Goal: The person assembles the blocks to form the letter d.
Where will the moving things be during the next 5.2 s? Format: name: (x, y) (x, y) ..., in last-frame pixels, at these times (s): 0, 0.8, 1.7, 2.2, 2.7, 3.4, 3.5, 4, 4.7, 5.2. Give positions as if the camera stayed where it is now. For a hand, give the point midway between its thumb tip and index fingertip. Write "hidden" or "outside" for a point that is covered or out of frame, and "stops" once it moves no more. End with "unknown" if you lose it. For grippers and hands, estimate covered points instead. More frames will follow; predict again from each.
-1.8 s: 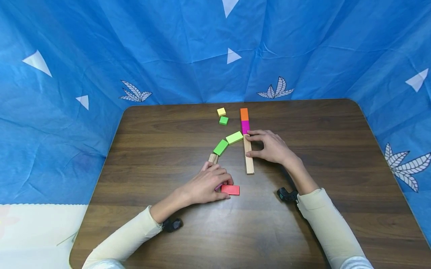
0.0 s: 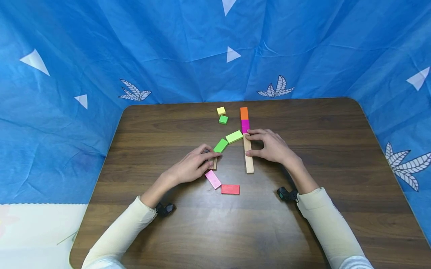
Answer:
left hand: (216, 160) (216, 159) (217, 178) (217, 181) (227, 191) (232, 193) (232, 192) (232, 187) (224, 123) (222, 120)

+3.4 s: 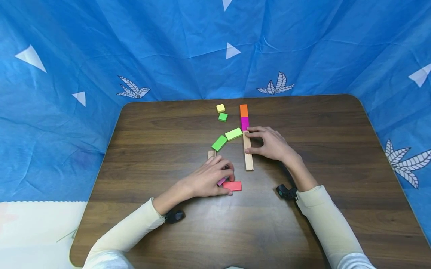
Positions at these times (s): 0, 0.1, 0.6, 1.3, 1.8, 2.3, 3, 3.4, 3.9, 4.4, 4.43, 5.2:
small green square block: (223, 117) (223, 117) (223, 117) (223, 117) (223, 118) (222, 120) (238, 154) (246, 172) (249, 180) (249, 181) (249, 181) (248, 178)
left hand: (231, 190) (231, 190) (232, 185) (223, 120) (222, 117) (221, 120) (237, 156) (244, 174) (248, 185) (246, 190) stops

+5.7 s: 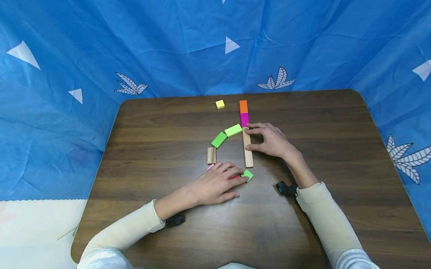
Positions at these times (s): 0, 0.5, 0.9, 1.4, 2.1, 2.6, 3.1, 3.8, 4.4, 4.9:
small yellow square block: (220, 104) (220, 104) (220, 104) (220, 105) (223, 113) (239, 134) (254, 167) (262, 175) (260, 174) (258, 173)
left hand: (244, 189) (236, 160) (224, 116) (221, 105) (224, 114) (240, 136) (254, 169) (266, 175) (255, 193) (254, 190)

